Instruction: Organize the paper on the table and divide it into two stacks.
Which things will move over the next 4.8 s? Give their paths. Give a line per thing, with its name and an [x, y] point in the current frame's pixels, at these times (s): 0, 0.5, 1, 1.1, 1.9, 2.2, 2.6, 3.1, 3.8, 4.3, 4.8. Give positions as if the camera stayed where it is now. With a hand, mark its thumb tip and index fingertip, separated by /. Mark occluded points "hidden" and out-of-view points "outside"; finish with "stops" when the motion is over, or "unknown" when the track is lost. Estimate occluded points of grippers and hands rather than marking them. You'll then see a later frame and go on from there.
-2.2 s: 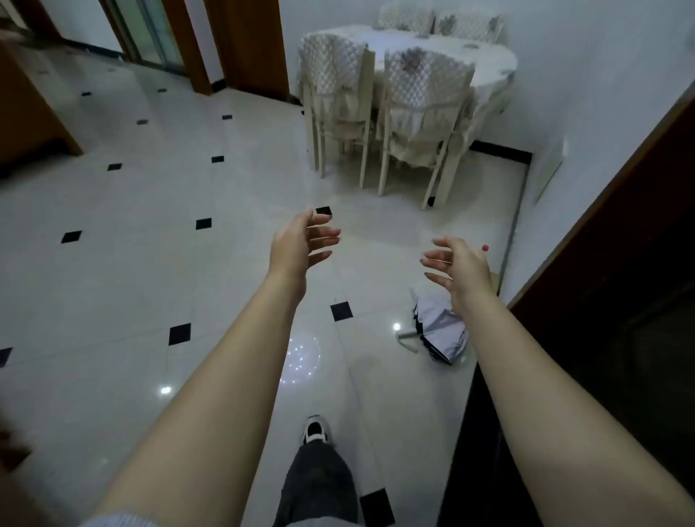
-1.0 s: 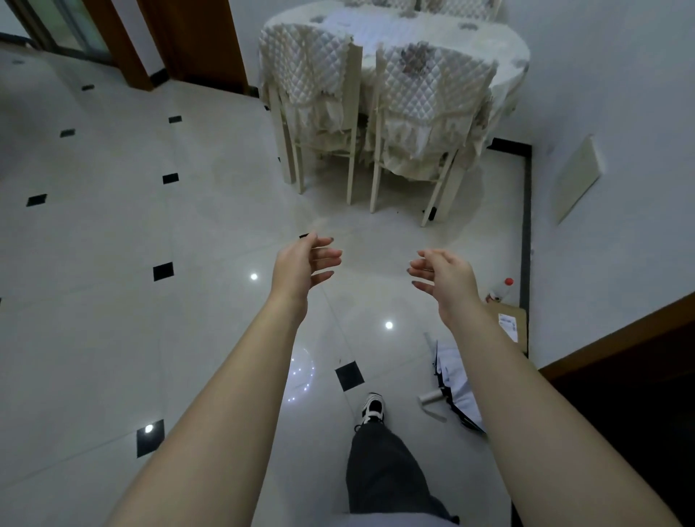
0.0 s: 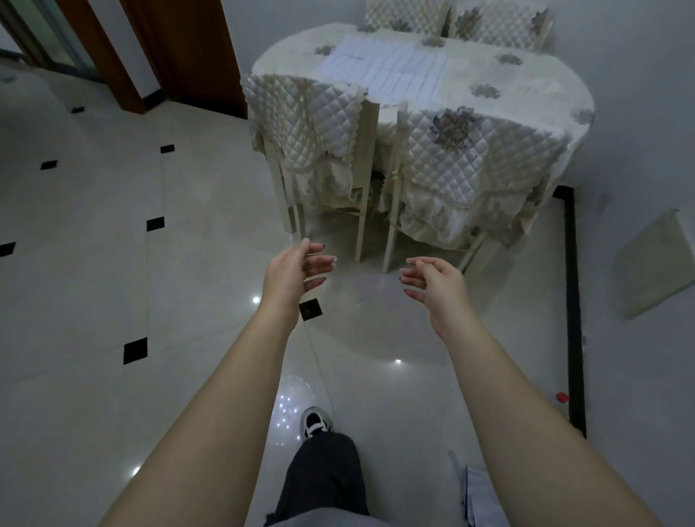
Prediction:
white grid-patterned paper sheet: [367, 87] [367, 87] [367, 87] [367, 87] [367, 87] [367, 87] [367, 87] [367, 87] [343, 88] [337, 77] [331, 71]
left hand: [305, 242]/[323, 249] [275, 129]/[288, 136] [296, 70]/[306, 79] [301, 56]/[311, 62] [311, 24]/[315, 26] [313, 29]/[317, 32] [321, 48]/[325, 50] [341, 52]/[341, 54] [345, 62]/[341, 71] [328, 54]/[326, 59] [304, 57]/[300, 66]
right hand: [420, 264]/[407, 262] [367, 150]/[357, 150] [371, 86]/[365, 85] [374, 73]/[367, 72] [366, 45]/[361, 45] [356, 50]/[351, 49] [375, 63]/[371, 62] [398, 88]/[402, 99] [385, 94]/[390, 110] [383, 85]/[394, 100] [372, 73]/[378, 84]

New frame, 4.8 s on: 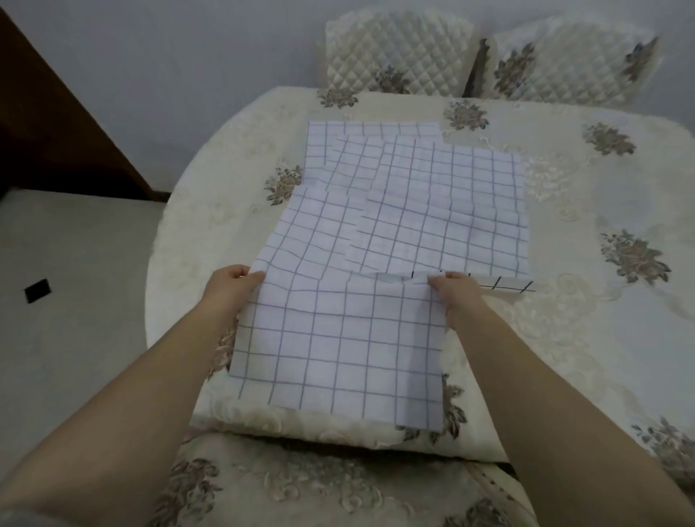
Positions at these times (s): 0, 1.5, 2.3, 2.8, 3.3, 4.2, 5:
white grid-patterned paper sheet: [447, 212] [441, 223] [450, 230] [487, 255] [585, 277] [657, 309] [656, 304]
left hand: [264, 272]/[258, 285] [340, 232]/[337, 224] [375, 250]/[374, 251] [426, 295]/[414, 285] [558, 327]/[548, 318] [632, 384]/[635, 385] [592, 332]/[590, 336]
right hand: [425, 278]/[435, 285] [521, 262]/[518, 276] [539, 289]/[543, 296] [608, 317]/[613, 326] outside outside outside

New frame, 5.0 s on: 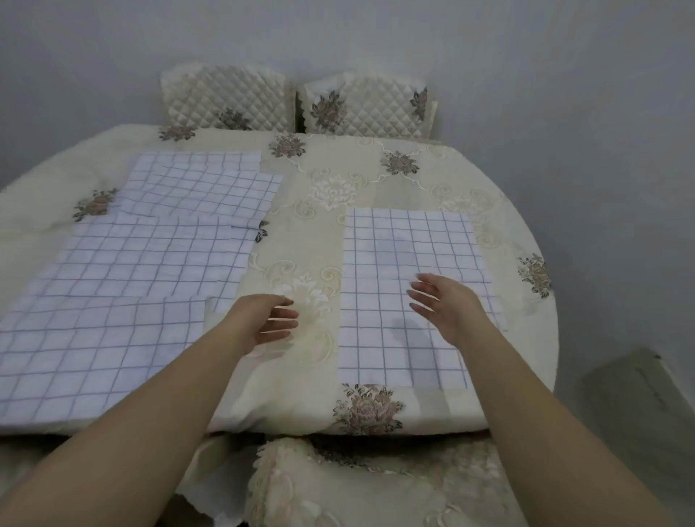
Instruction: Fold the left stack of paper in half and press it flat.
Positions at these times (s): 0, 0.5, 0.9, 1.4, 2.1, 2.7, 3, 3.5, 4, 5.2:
white grid-patterned paper sheet: [125, 302] [125, 302] [125, 302] [125, 302] [164, 316] [155, 297] [139, 286] [117, 304] [133, 322] [144, 327]
left hand: [288, 301]/[294, 307] [115, 283]/[130, 286] [7, 270]/[23, 274] [27, 227]/[41, 231] [120, 228]/[121, 209] [98, 186]/[99, 189] [73, 168]/[76, 168] [24, 239]/[16, 242] [3, 327]/[14, 328] [7, 312]/[17, 313]
right hand: [423, 277]/[415, 279] [253, 272]/[250, 271] [147, 272]/[145, 272] [141, 235]/[143, 237] [188, 227]/[195, 210] [193, 194]/[196, 193] [181, 179]/[185, 179] [154, 238]/[154, 239] [151, 336]/[156, 335] [194, 321]/[194, 327]

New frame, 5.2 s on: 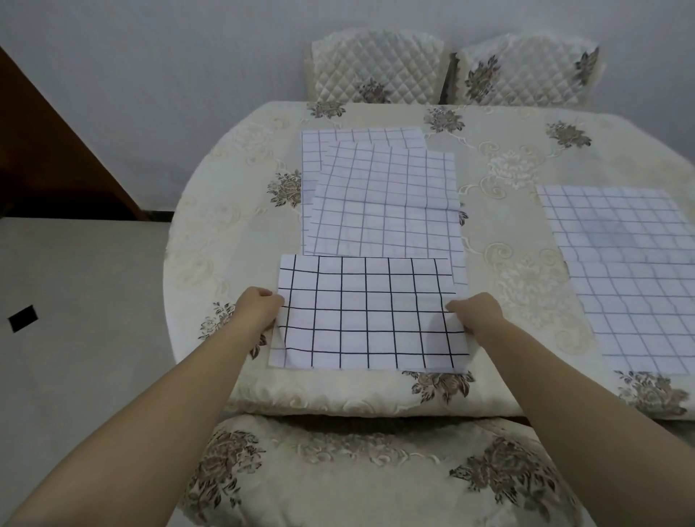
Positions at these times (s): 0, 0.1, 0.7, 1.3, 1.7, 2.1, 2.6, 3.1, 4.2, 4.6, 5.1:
white grid-patterned paper sheet: [369, 312] [368, 313] [376, 318] [377, 316] [377, 317] [377, 319] [377, 319] [377, 318] [374, 325] [369, 322] [367, 327]
left hand: [280, 300]/[278, 300] [288, 301]/[283, 306] [298, 316]/[288, 317] [295, 331]/[283, 336] [271, 320]/[279, 326] [275, 319]/[277, 327] [282, 300]/[293, 307] [286, 328]/[281, 314] [281, 266]/[300, 261] [297, 266]/[301, 264] [300, 254]/[301, 261]
right hand: [450, 308]/[461, 314] [445, 309]/[458, 316] [459, 320]/[466, 325] [459, 320]/[468, 324] [459, 320]/[470, 323] [458, 322]/[468, 324] [457, 321]/[467, 325] [459, 320]/[466, 326] [395, 288]/[390, 274] [320, 258]/[317, 248] [306, 259]/[310, 263]

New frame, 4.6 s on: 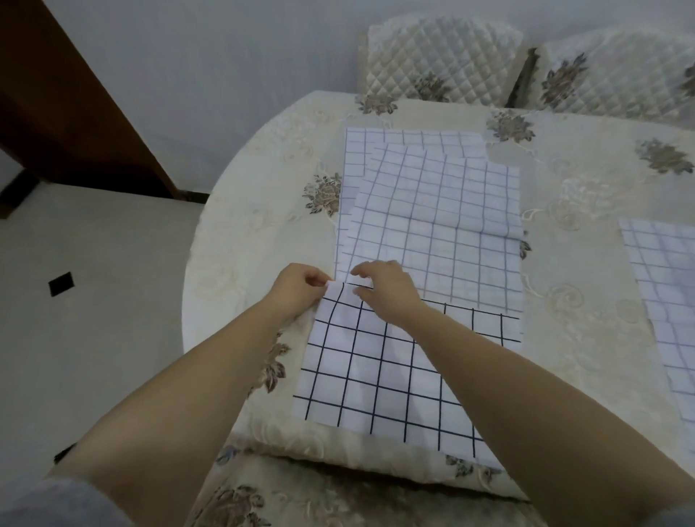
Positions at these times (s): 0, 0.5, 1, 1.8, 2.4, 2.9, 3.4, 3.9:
left hand: [327, 290]/[332, 288] [332, 277]/[333, 285] [326, 276]/[327, 280] [387, 352]/[374, 294] [394, 382]/[387, 325] [350, 414]/[348, 338] [298, 342]/[297, 326] [296, 359]/[297, 346]
right hand: [354, 285]/[353, 270] [338, 283]/[342, 287] [378, 283]/[380, 285] [413, 349]/[430, 300] [411, 372]/[421, 328] [443, 420]/[463, 359] [522, 406]/[527, 418] [525, 424]/[521, 424]

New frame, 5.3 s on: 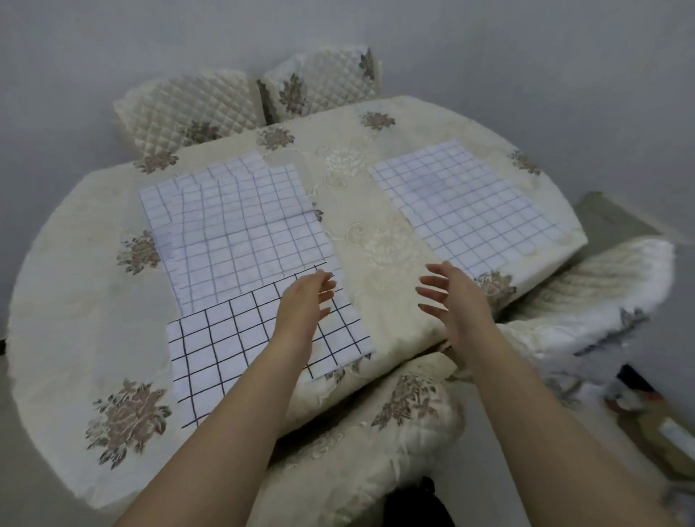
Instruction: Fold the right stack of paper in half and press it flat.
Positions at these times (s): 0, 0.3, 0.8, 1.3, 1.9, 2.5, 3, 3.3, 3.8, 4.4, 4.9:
white grid-patterned paper sheet: [465, 204] [465, 204] [465, 204] [465, 204] [465, 204] [465, 204] [465, 204] [438, 202] [432, 198] [480, 199] [498, 213]
left hand: [321, 272]/[334, 277] [428, 267]/[437, 270] [688, 295]/[694, 301] outside [556, 154]/[561, 154] [455, 162]/[458, 163] [424, 156]/[422, 155] [409, 163]/[396, 148] [403, 162]/[399, 158] [427, 148]/[428, 148] [468, 194]/[468, 195]
right hand: [444, 264]/[424, 268] [575, 271]/[553, 275] outside outside [656, 152]/[638, 162] [521, 141]/[515, 148] [456, 145]/[450, 146] [434, 147]/[425, 139] [433, 148]/[430, 147] [476, 130]/[474, 133] [518, 176]/[521, 175]

